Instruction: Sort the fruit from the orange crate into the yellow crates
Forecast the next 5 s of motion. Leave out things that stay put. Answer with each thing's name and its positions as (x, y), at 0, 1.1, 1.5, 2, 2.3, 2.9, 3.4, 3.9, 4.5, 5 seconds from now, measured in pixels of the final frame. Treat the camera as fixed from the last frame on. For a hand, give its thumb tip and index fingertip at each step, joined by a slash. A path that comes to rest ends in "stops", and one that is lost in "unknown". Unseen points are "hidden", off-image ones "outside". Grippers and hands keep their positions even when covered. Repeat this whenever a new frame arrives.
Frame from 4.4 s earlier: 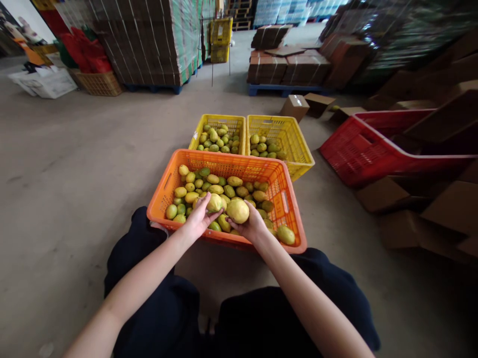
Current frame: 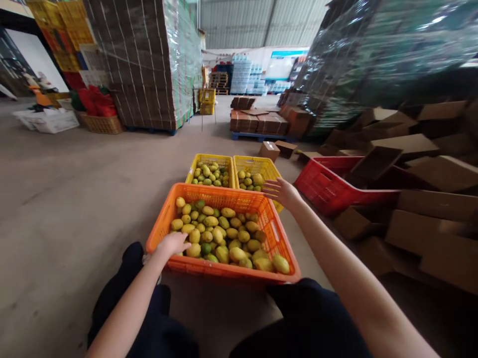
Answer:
large plump yellow lemon: hidden (193, 235) (223, 215) (270, 224) (269, 221) (265, 219) (250, 217) (239, 221) (237, 230) (242, 229)
small green lemon: (206, 249) (206, 249) (206, 249) (206, 249) (207, 247) (214, 213) (216, 220) stops
left hand: (193, 244)/(190, 238) (197, 242)/(197, 230) (227, 216)/(219, 207) (201, 237)/(200, 238) (216, 248)/(210, 244) (213, 205)/(219, 213) (225, 224)/(217, 215) (225, 227)/(214, 208) (218, 215)/(218, 215) (208, 207)/(216, 222)
right hand: (277, 178)/(269, 178) (273, 208)/(272, 208) (253, 206)/(247, 208) (272, 206)/(262, 210) (273, 203)/(261, 208) (267, 202)/(259, 207) (241, 221)/(245, 210) (228, 230)/(235, 213) (234, 224)/(236, 218) (242, 216)/(240, 218)

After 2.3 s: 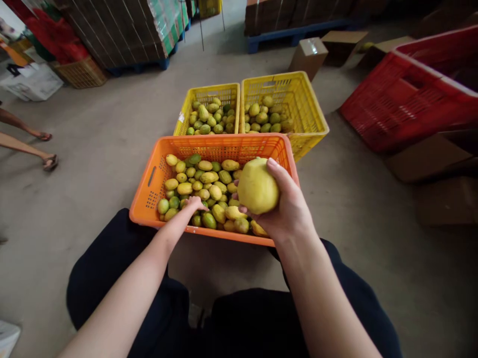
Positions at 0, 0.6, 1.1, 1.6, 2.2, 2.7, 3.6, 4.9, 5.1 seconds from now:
large plump yellow lemon: (258, 186) (251, 184) (224, 184) (208, 191) (204, 204) (222, 196) (211, 198) (216, 192) (213, 198)
small green lemon: (204, 206) (196, 174) (190, 186) (183, 186) (185, 189) (185, 188) (183, 190) (180, 180) (182, 180)
left hand: (212, 206)/(205, 204) (188, 167)/(202, 174) (194, 194)/(194, 179) (193, 199)/(179, 174) (175, 186)/(186, 181) (171, 173)/(186, 191) (193, 203)/(183, 177) (172, 188)/(175, 182) (169, 187)/(173, 184)
right hand: (266, 156)/(249, 165) (254, 156)/(244, 165) (206, 193)/(221, 172) (191, 205)/(206, 178) (196, 198)/(207, 186) (222, 178)/(219, 182) (201, 198)/(209, 178) (218, 174)/(219, 175) (213, 179)/(214, 178)

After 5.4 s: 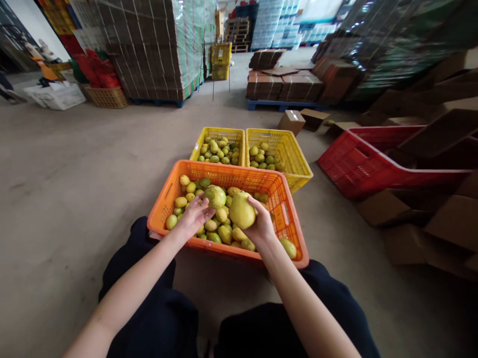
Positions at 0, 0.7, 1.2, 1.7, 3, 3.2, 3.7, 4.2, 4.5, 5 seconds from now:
large plump yellow lemon: (242, 211) (239, 211) (236, 213) (236, 212) (211, 202) (213, 203) (204, 207) (200, 227) (200, 234) (199, 235)
small green lemon: (215, 197) (213, 197) (208, 208) (199, 208) (205, 222) (207, 223) (240, 214) (236, 228) (237, 234) (236, 235)
left hand: (210, 199)/(205, 196) (204, 200)/(204, 195) (204, 194)/(215, 199) (198, 198)/(203, 197) unknown
right hand: (246, 196)/(244, 196) (244, 198)/(237, 199) (239, 203)/(234, 202) (238, 199)/(230, 197) (195, 232)/(201, 205) (199, 230)/(204, 209) (242, 196)/(238, 200) (234, 212)/(231, 221) (233, 220)/(228, 231) (232, 220)/(227, 232)

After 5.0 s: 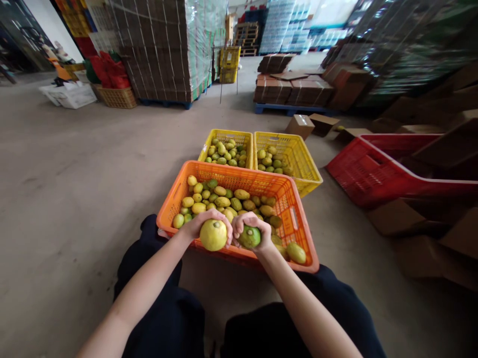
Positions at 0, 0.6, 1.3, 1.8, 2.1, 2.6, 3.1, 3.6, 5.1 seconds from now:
large plump yellow lemon: (213, 235) (213, 206) (213, 207) (215, 214) (215, 221) (214, 205) (214, 205) (212, 209) (214, 204)
small green lemon: (250, 237) (241, 208) (240, 208) (251, 222) (253, 227) (248, 214) (243, 211) (250, 218) (245, 208)
left hand: (224, 217)/(228, 238) (209, 197)/(220, 195) (209, 194)/(221, 191) (210, 191)/(222, 198) (212, 193)/(221, 208) (206, 190)/(217, 191) (208, 195)/(217, 190) (209, 193)/(222, 192) (209, 195)/(221, 194)
right hand: (246, 221)/(241, 233) (246, 201)/(238, 198) (246, 201)/(243, 198) (250, 205)/(248, 211) (252, 209)/(249, 218) (249, 199)/(248, 200) (249, 199)/(246, 199) (247, 204)/(248, 204) (244, 202)/(246, 199)

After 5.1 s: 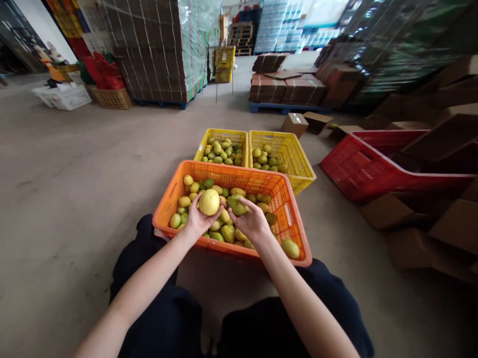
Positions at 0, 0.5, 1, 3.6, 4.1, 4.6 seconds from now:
large plump yellow lemon: (209, 202) (209, 201) (207, 208) (199, 221) (279, 151) hidden
left hand: (203, 194)/(216, 192) (204, 196)/(214, 193) (204, 192)/(215, 190) (199, 211)/(206, 212) (261, 143)/(266, 147) (197, 200)/(203, 199)
right hand: (237, 199)/(239, 196) (235, 197)/(233, 199) (243, 193)/(237, 199) (232, 251)/(231, 244) (250, 246)/(250, 239) (246, 244)/(244, 237)

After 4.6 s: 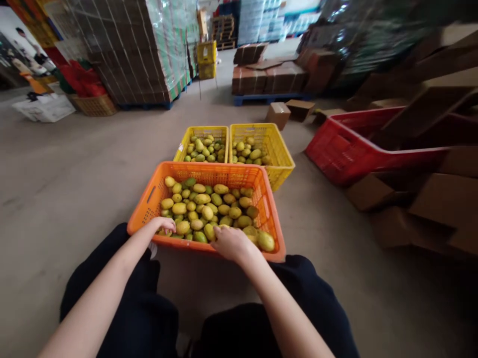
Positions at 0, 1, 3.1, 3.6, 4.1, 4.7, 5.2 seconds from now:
large oblong yellow lemon: (202, 199) (204, 196) (244, 195) (242, 197) (237, 196) (221, 207) (205, 216)
small pale yellow-green lemon: hidden hidden (176, 233) (179, 230) (181, 226) (173, 198) (172, 211)
left hand: (172, 201)/(178, 200) (208, 194)/(204, 195) (184, 215)/(176, 219) unknown
right hand: (213, 241)/(215, 234) (222, 222)/(225, 211) (251, 174)/(242, 177) (248, 175)/(239, 178) (245, 175)/(234, 181) (224, 186)/(219, 194) (201, 196)/(200, 205)

